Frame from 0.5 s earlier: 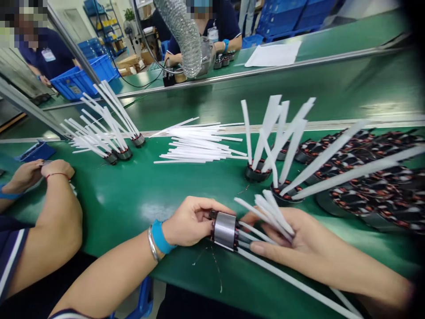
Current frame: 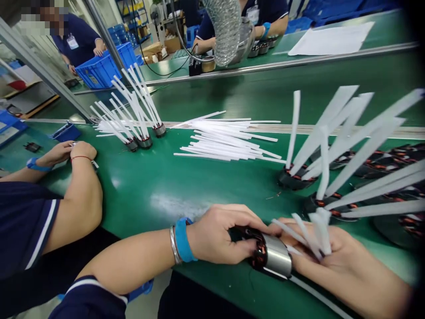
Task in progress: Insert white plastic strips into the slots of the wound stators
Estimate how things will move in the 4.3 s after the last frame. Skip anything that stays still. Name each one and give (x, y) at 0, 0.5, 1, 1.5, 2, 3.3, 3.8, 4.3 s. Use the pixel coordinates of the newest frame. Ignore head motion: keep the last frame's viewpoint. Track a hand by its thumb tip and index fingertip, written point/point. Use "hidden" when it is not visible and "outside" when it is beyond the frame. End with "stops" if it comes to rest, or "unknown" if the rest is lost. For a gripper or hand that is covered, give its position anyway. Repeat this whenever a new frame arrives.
wound stator with silver core: (272, 255) (253, 235) (246, 225) (271, 238) (270, 244) (244, 215) (270, 232) (270, 242)
bunch of white plastic strips: (339, 215) (355, 198) (379, 242) (314, 234) (335, 237) hidden (400, 235) (325, 221)
left hand: (258, 244)/(281, 234) (267, 244)/(261, 223) (261, 233)/(262, 219) (277, 234)/(274, 220) (254, 240)/(255, 231) (262, 217)/(251, 213) (273, 244)/(276, 217) (253, 236)/(262, 229)

